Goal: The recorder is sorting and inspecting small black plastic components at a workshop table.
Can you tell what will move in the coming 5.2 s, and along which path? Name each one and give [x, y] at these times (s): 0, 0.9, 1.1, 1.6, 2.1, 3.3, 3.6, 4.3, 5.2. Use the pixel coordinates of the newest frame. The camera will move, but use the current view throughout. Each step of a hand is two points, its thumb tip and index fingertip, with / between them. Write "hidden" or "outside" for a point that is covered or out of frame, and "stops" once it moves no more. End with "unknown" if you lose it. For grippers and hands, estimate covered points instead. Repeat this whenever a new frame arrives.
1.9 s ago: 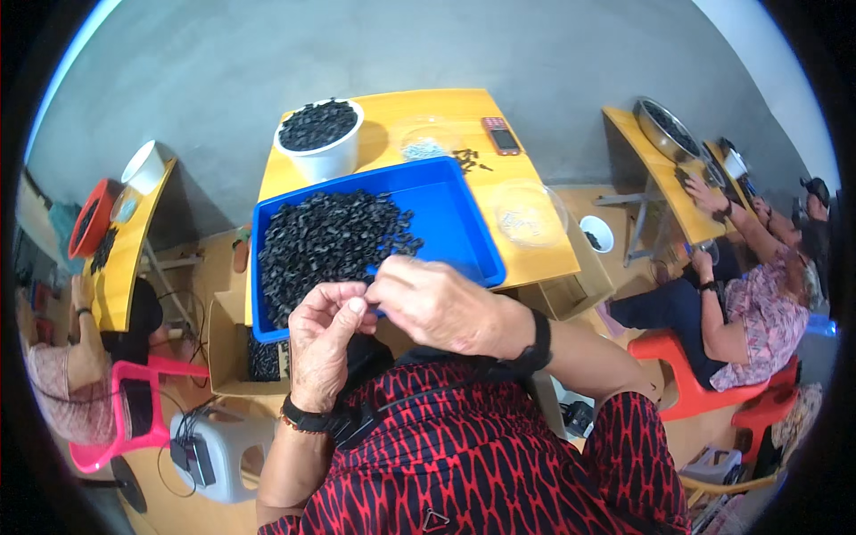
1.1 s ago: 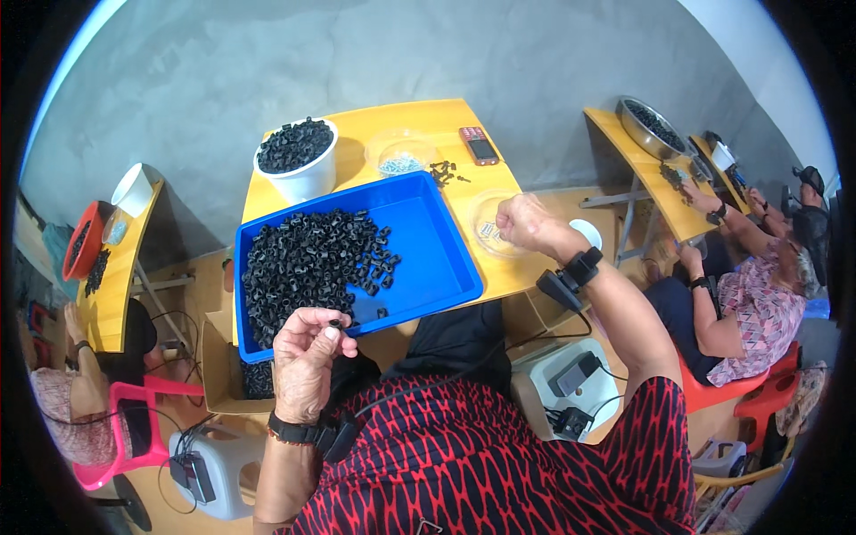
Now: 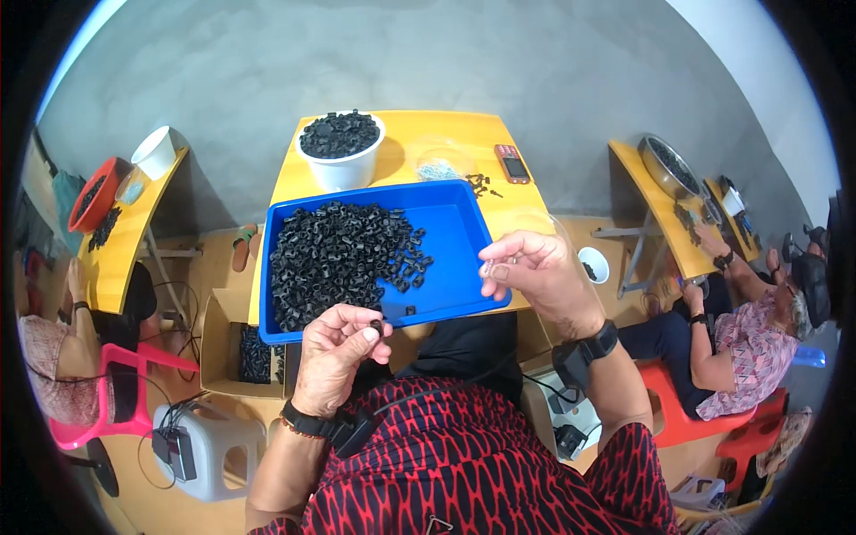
black plastic socket piece: [377, 325] [386, 329] [384, 329] [380, 325] [379, 326] [297, 290] [306, 292] [353, 309] [366, 316]
small metal spring: [508, 261] [395, 320] [390, 320] [381, 319] hidden hidden hidden hidden hidden
black plastic cap piece: hidden hidden hidden hidden hidden hidden [384, 280] [363, 307] [371, 305]
left hand: [373, 330]/[374, 317] [384, 334]/[380, 323] [382, 335]/[376, 325] [379, 332]/[372, 324] [376, 332]/[371, 323] [294, 296]/[291, 281] [303, 297]/[302, 281] [347, 310]/[353, 300] [362, 321]/[361, 308]
right hand: [492, 271]/[482, 258] [406, 317]/[396, 304] [399, 323]/[389, 310] [395, 322]/[384, 311] [395, 326]/[382, 315] [393, 290]/[392, 284] [391, 289]/[393, 278] [374, 314]/[367, 301] [380, 310]/[374, 295]

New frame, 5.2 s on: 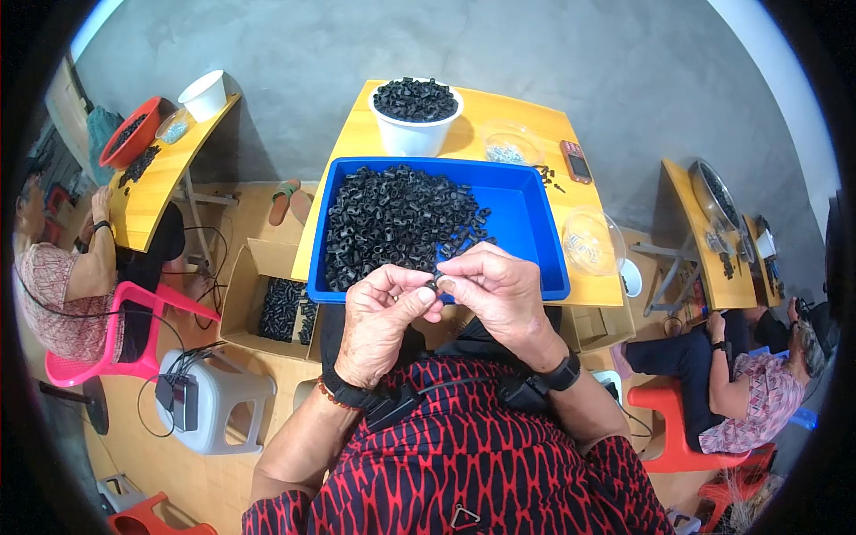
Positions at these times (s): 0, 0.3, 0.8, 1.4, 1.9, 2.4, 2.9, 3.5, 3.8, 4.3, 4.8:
left hand: [426, 292]/[426, 279] [426, 292]/[425, 282] [428, 294]/[426, 283] [426, 291]/[426, 279] [414, 280]/[420, 281] [425, 284]/[430, 280] [429, 297]/[425, 285] [431, 297]/[428, 293] [426, 292]/[422, 288] [252, 253]/[226, 254] [332, 248]/[324, 229]
right hand: [446, 284]/[443, 267] [445, 287]/[438, 272] [445, 284]/[439, 273] [442, 283]/[434, 273] [434, 303]/[428, 267] [433, 305]/[429, 265] [431, 305]/[427, 265] [433, 309]/[427, 278] [422, 301]/[416, 269] [490, 263]/[480, 253] [484, 259]/[484, 250]

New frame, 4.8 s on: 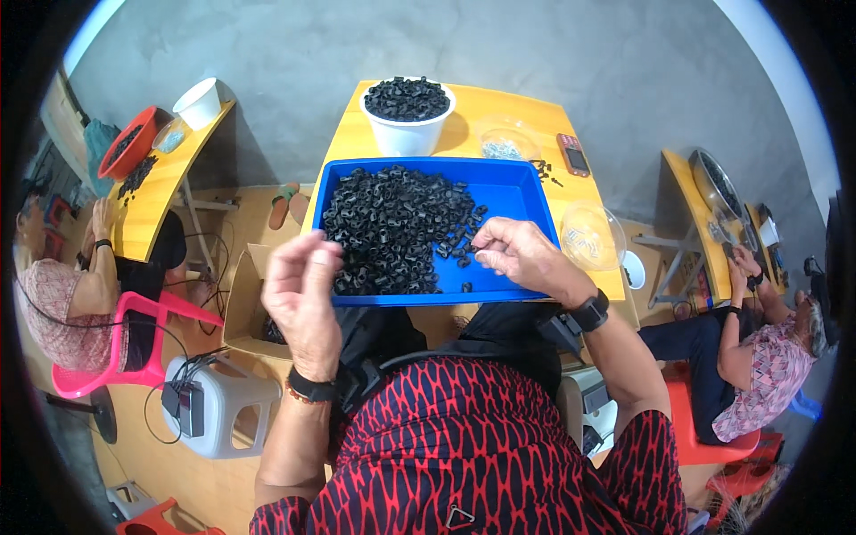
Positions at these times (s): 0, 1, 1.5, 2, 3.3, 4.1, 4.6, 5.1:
black plastic socket piece: [471, 249] [418, 284] [415, 283] [420, 285] [433, 299] stops
small metal spring: hidden hidden hidden [585, 226] [500, 282] [515, 265] [507, 266] [510, 270]
left hand: [325, 252]/[317, 233] [408, 275]/[405, 274] [408, 274]/[405, 272] [418, 281]/[418, 273] [435, 304]/[433, 289] stops
right hand: [480, 257]/[480, 248] [580, 230]/[579, 223] [573, 249]/[573, 250] [591, 224]/[585, 217] [500, 286]/[496, 275] [525, 267]/[516, 255] [518, 266]/[511, 257] [500, 278]/[499, 255]

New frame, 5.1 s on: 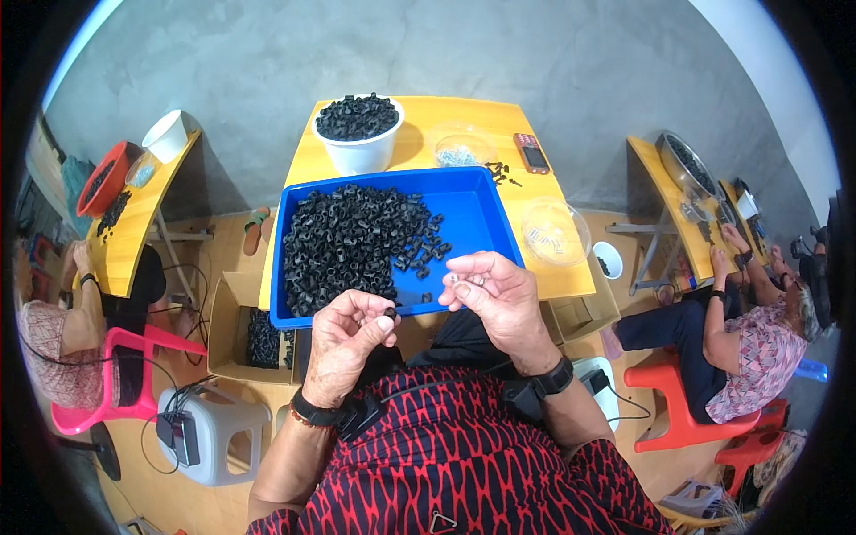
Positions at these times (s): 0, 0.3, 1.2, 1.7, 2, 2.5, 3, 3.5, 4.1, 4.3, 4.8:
black plastic socket piece: [391, 313] [389, 313] [385, 312] [396, 318] [398, 319] [396, 316] [305, 276] [314, 278] [381, 305] stops
small metal spring: [464, 278] [458, 285] [450, 287] [410, 310] hidden hidden hidden hidden hidden hidden hidden
left hand: [391, 318]/[386, 308] [390, 319]/[384, 307] [385, 320]/[381, 307] [393, 324]/[394, 310] [395, 323]/[395, 314] [388, 321]/[391, 310] [300, 283]/[300, 275] [310, 285]/[307, 273] [378, 311]/[379, 298] stops
right hand: [455, 286]/[452, 264] [450, 292]/[453, 275] [449, 291]/[448, 271] [422, 308]/[414, 290] [415, 326]/[401, 313] [416, 312]/[396, 295] [414, 267]/[406, 262] [408, 273]/[400, 266] [401, 290]/[394, 279] [392, 302]/[385, 290] [395, 306]/[386, 293]

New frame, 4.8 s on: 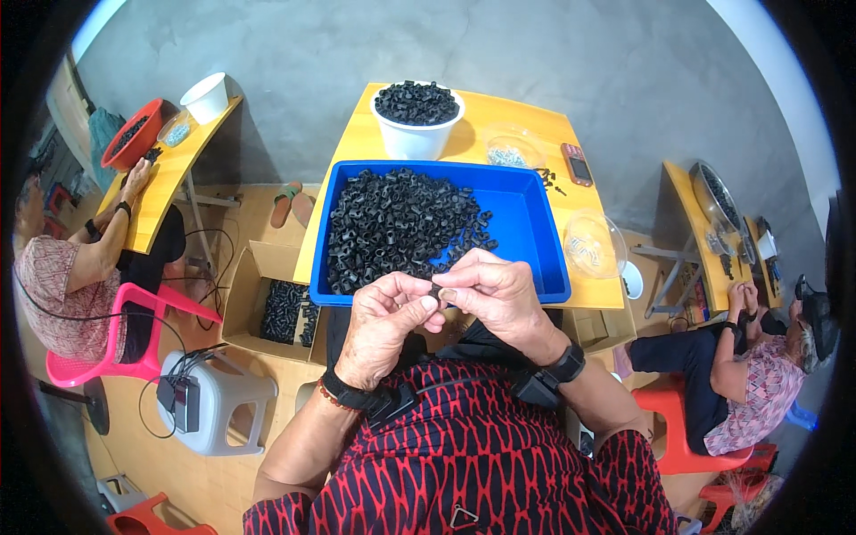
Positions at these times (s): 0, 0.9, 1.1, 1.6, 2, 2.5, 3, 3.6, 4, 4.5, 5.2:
black plastic socket piece: [435, 296] [435, 292] [433, 292] [429, 291] [422, 283] hidden hidden hidden hidden hidden hidden
left hand: [429, 301]/[429, 289] [426, 293]/[428, 292] [429, 293]/[431, 293] [427, 299]/[424, 291] [418, 291]/[417, 285] [232, 262]/[248, 255] [241, 265]/[249, 261] [248, 261]/[257, 258] [250, 259]/[259, 256] [266, 251]/[259, 237] [367, 266]/[362, 248]
right hand: [446, 295]/[439, 280] [435, 321]/[433, 282] [434, 317]/[432, 284] [433, 309]/[427, 269] [424, 303]/[417, 262] [584, 230]/[579, 219] [592, 251]/[582, 244] [588, 251]/[582, 247] [588, 250]/[584, 245] [569, 241]/[562, 235] [487, 271]/[481, 262]

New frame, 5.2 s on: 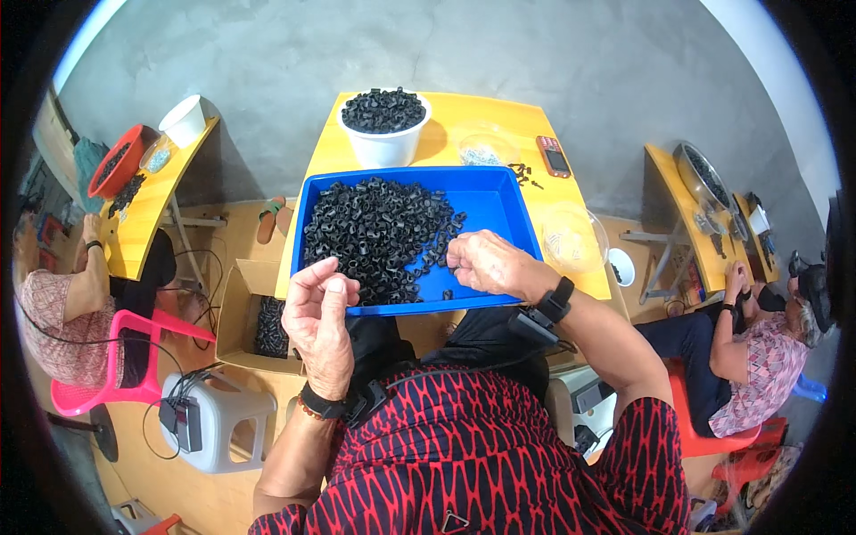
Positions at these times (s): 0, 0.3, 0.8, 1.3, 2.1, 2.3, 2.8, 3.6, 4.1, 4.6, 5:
small metal spring: hidden hidden hidden [454, 299] [443, 300] [445, 301] [451, 301] [431, 308] [425, 309] hidden hidden
black plastic socket piece: hidden hidden [404, 299] [398, 301] [409, 308] [411, 308] [412, 309] [421, 312] [421, 313] [422, 315] [426, 325]
left hand: [338, 280]/[332, 262] [381, 289]/[389, 280] [392, 302]/[392, 289] [395, 303]/[395, 290] [403, 310]/[403, 295] [405, 311]/[405, 294] [407, 312]/[406, 297] [417, 318]/[410, 306] [417, 319]/[412, 311] stops
right hand: [465, 274]/[459, 265] [457, 280]/[453, 270] [426, 304]/[421, 286] [458, 300]/[451, 288] [446, 305]/[446, 290] [451, 304]/[449, 289] [459, 302]/[455, 285] [444, 309]/[440, 293] [438, 312]/[433, 300] [437, 317]/[431, 306] [445, 322]/[433, 313]

